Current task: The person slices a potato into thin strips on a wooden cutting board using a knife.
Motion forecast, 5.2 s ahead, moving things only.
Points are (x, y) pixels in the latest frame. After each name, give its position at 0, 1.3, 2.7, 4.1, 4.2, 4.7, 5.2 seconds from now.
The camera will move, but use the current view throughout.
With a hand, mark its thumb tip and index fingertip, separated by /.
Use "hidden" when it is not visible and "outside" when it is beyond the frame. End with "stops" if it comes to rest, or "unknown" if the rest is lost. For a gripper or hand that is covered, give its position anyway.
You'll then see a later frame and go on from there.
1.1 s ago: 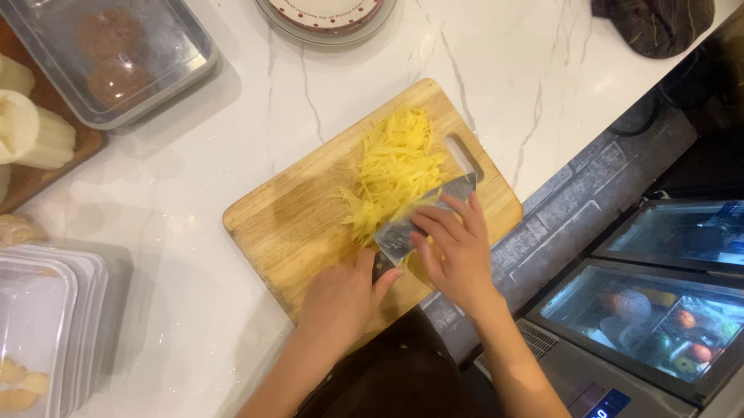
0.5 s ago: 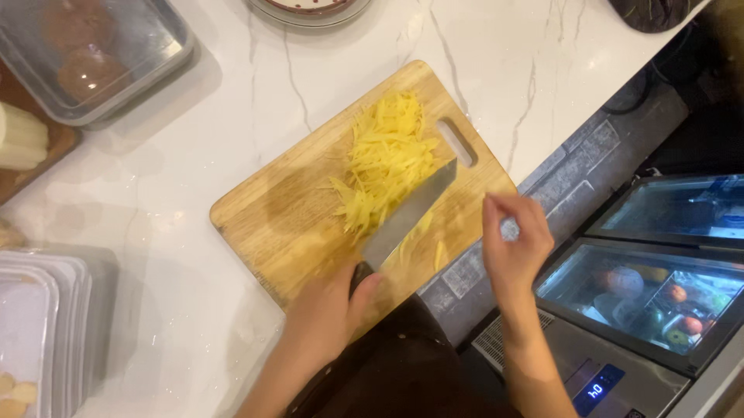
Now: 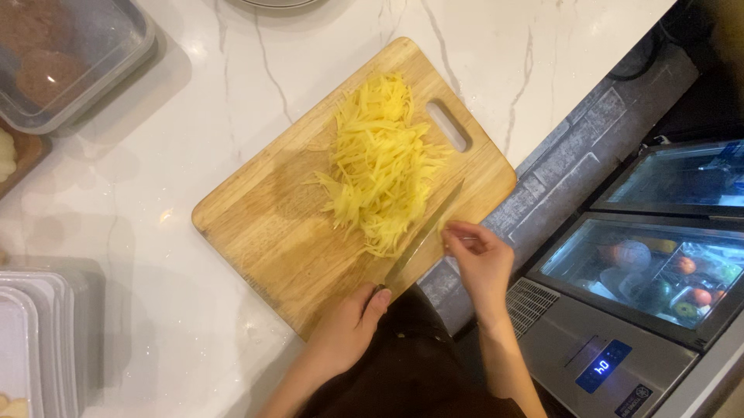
kitchen knife with dark handle: (414, 245) (428, 243) (432, 233) (438, 228) (437, 229) (432, 214) (432, 223)
left hand: (384, 292)/(381, 306) (404, 286)/(391, 293) (412, 272)/(403, 283) (417, 272)/(415, 291) (417, 274)/(415, 290) (409, 253)/(415, 286) (413, 263)/(413, 294)

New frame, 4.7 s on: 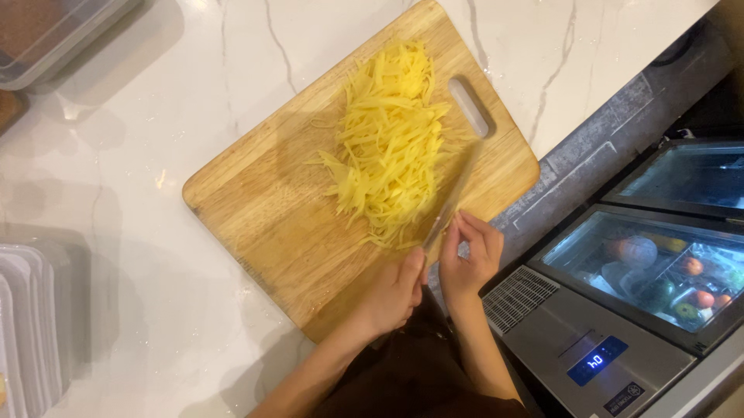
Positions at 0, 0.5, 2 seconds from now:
kitchen knife with dark handle: (444, 212) (443, 222) (420, 301)
left hand: (415, 253)/(419, 287) (419, 265)/(416, 295) (395, 333)/(377, 354)
right hand: (453, 222)/(455, 218) (453, 222)/(455, 218) (529, 280)/(531, 269)

